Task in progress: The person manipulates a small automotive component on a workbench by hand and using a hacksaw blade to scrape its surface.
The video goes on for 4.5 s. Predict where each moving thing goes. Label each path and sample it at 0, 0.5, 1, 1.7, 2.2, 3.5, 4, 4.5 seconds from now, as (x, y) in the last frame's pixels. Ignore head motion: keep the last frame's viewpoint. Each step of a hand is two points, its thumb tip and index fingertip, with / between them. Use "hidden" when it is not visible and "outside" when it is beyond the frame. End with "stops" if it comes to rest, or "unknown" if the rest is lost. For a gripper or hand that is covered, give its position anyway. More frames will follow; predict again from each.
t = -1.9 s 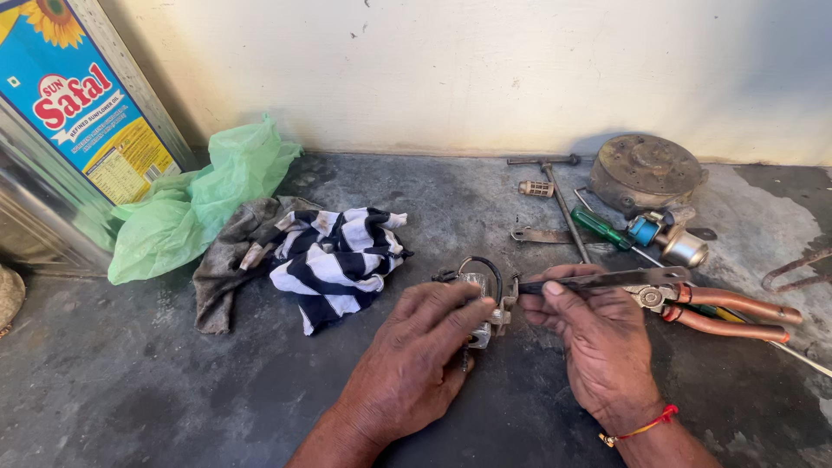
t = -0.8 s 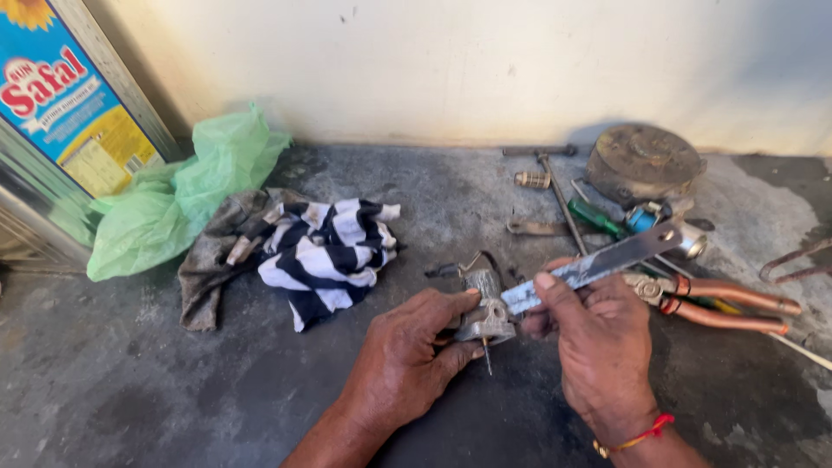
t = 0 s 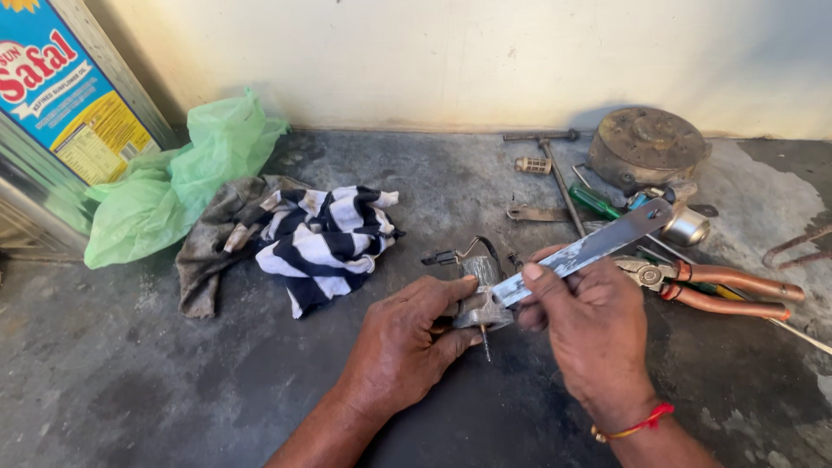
small metal solenoid valve with wire connector: (482, 294) (477, 293) (478, 295) (482, 293) (480, 286) (463, 279) (462, 280) (457, 273)
hacksaw blade: (582, 252) (574, 254) (560, 243) (576, 268) (575, 284) (557, 300) (560, 282) (537, 246)
left hand: (477, 343)/(471, 283) (467, 342)/(472, 290) (463, 338)/(467, 297) (474, 341)/(449, 325) (473, 330)/(449, 310) (458, 330)/(436, 310) (462, 329)/(435, 310) (482, 322)/(434, 312)
right hand: (526, 268)/(527, 263) (519, 274)/(521, 268) (498, 286)/(500, 281) (505, 286)/(504, 271) (508, 293)/(507, 284) (491, 296)/(491, 284) (496, 287)/(496, 274) (476, 275)/(477, 269)

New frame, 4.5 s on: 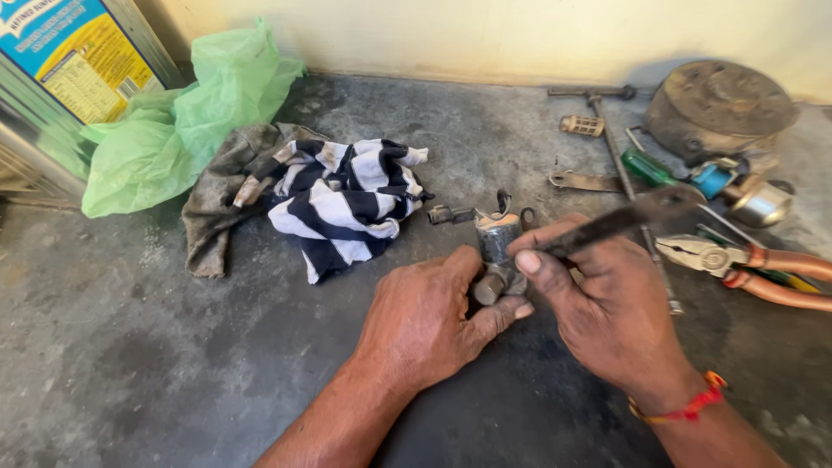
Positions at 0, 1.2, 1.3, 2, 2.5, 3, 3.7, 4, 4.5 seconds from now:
small metal solenoid valve with wire connector: (498, 255) (493, 262) (496, 259) (501, 240) (505, 239) (507, 237) (517, 231) stops
hacksaw blade: (602, 229) (603, 231) (603, 228) (584, 267) (626, 263) (600, 269) (614, 259) (597, 266) (614, 252)
left hand: (526, 314)/(468, 298) (503, 346)/(431, 267) (512, 345)/(447, 214) (540, 308)/(500, 191) (531, 306)/(508, 190) (539, 295)/(507, 187) (538, 291)/(518, 179) (540, 289)/(527, 184) (539, 294)/(532, 176)
right hand: (522, 259)/(523, 251) (524, 263)/(521, 256) (525, 262)/(522, 253) (526, 276)/(518, 258) (531, 263)/(529, 254) (525, 263)/(522, 250) (533, 256)/(530, 243) (524, 267)/(524, 256) (531, 263)/(532, 249)

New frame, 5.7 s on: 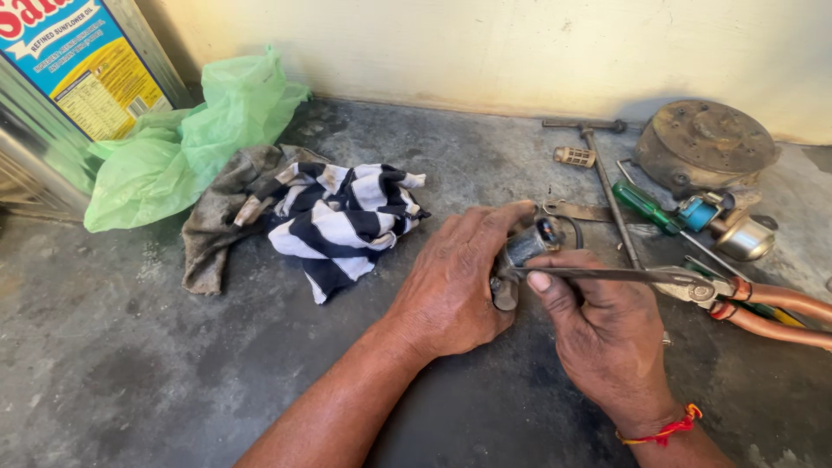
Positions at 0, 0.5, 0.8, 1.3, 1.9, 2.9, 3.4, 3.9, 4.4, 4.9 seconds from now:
hacksaw blade: (607, 274) (596, 271) (604, 269) (583, 277) (636, 275) (594, 277) (616, 271) (616, 315) (612, 310) (603, 330)
left hand: (508, 303)/(524, 201) (510, 297)/(518, 220) (510, 297)/(519, 219) (520, 294)/(524, 220) (528, 296)/(511, 223) (526, 293)/(515, 221) (527, 297)/(505, 213) (526, 289)/(504, 214) (524, 289)/(501, 215) (522, 294)/(496, 213)
right hand: (534, 276)/(531, 263) (527, 277)/(528, 263) (533, 272)/(532, 257) (524, 279)/(525, 261) (540, 271)/(535, 258) (528, 276)/(524, 263) (538, 282)/(533, 270) (531, 298)/(534, 283) (539, 285)/(535, 272) (527, 302)/(539, 283)

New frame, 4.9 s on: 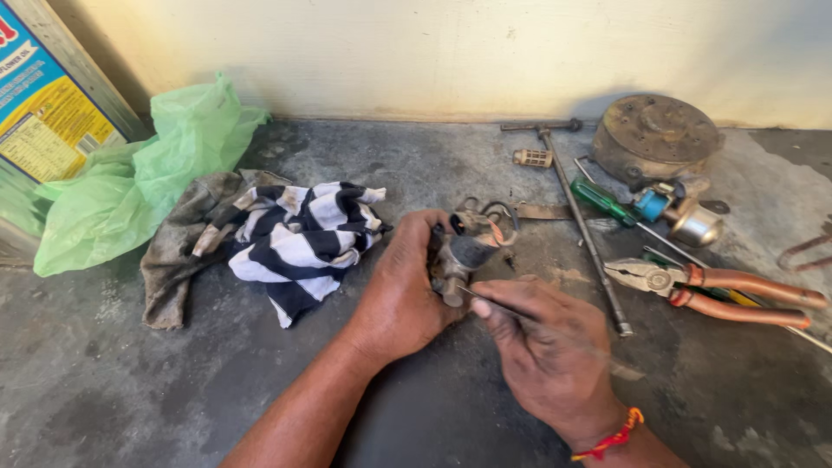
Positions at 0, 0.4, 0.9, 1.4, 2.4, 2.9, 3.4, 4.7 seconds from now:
hacksaw blade: (549, 330) (542, 379) (543, 379) (574, 300) (566, 298) (544, 303) (545, 308) (550, 299)
left hand: (479, 300)/(446, 223) (481, 305)/(450, 223) (478, 304)/(447, 219) (475, 304)/(440, 215) (487, 320)/(453, 225) (494, 314)/(450, 223) (484, 312)/(447, 222) (485, 302)/(442, 216)
right hand: (477, 309)/(485, 290) (472, 318)/(476, 294) (472, 319)/(480, 293) (513, 287)/(512, 271) (490, 290)/(491, 269) (480, 299)/(480, 285) (485, 288)/(481, 275) (500, 281)/(500, 267)

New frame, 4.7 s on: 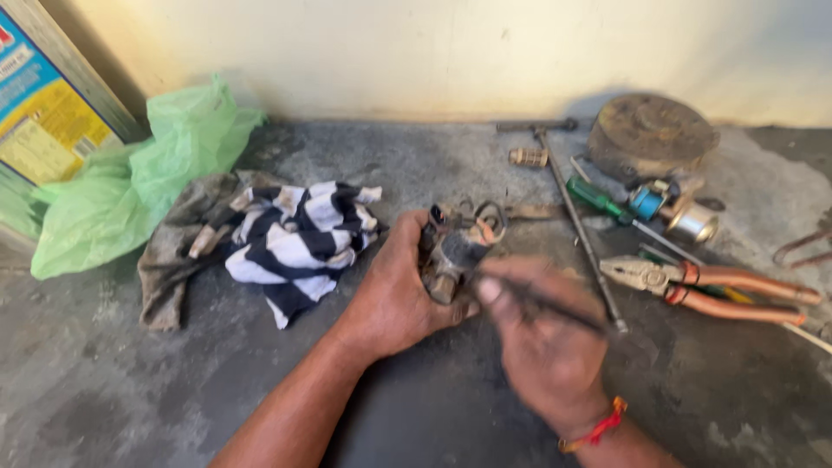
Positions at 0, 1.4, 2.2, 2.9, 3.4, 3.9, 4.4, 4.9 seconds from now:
small metal solenoid valve with wire connector: (456, 256) (441, 261) (431, 263) (440, 259) stops
hacksaw blade: (539, 300) (567, 297) (519, 319) (541, 298) (537, 304) (546, 299) (540, 296) (539, 296)
left hand: (477, 304)/(433, 219) (425, 233)/(436, 209) (425, 228)/(433, 209) (431, 233)/(437, 209) (437, 236)/(442, 209) (425, 229)/(433, 207) (446, 230)/(440, 212) (446, 233)/(432, 209)
right hand: (490, 283)/(490, 269) (488, 286)/(482, 274) (450, 312)/(447, 294) (469, 291)/(471, 273) (462, 296)/(463, 279) (474, 293)/(474, 279) stops

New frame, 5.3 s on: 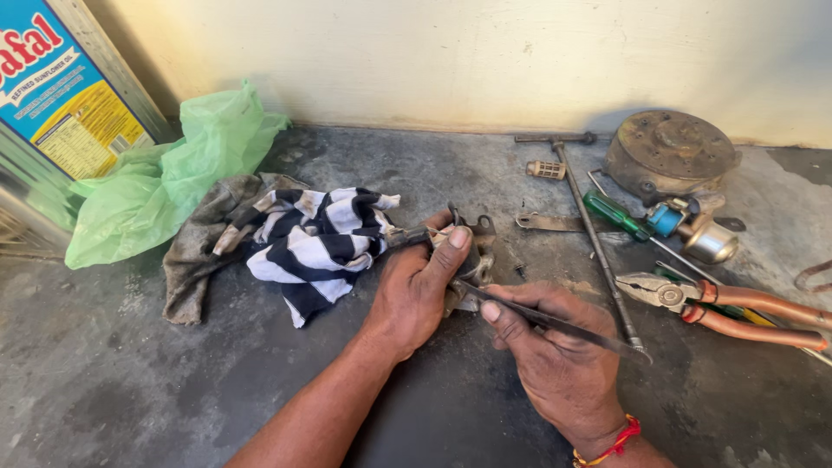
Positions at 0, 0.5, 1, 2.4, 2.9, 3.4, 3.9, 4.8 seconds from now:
small metal solenoid valve with wire connector: (460, 263) (456, 259) (459, 262) (459, 257) (458, 264) (456, 272) (455, 284) (447, 272)
hacksaw blade: (555, 324) (548, 320) (554, 322) (555, 309) (555, 329) (545, 309) (595, 280) (565, 317)
left hand: (459, 230)/(459, 231) (456, 225)/(459, 227) (455, 227)/(464, 247) (460, 231)/(448, 221) (468, 238)/(461, 209) (471, 250)/(462, 220) (475, 265)/(466, 236) (447, 246)/(457, 208)
right hand: (493, 308)/(492, 288) (487, 309)/(485, 286) (489, 307)/(489, 284) (488, 292)/(491, 274) (479, 304)/(478, 288) (481, 305)/(480, 289) (520, 279)/(512, 264) (499, 303)/(498, 277)

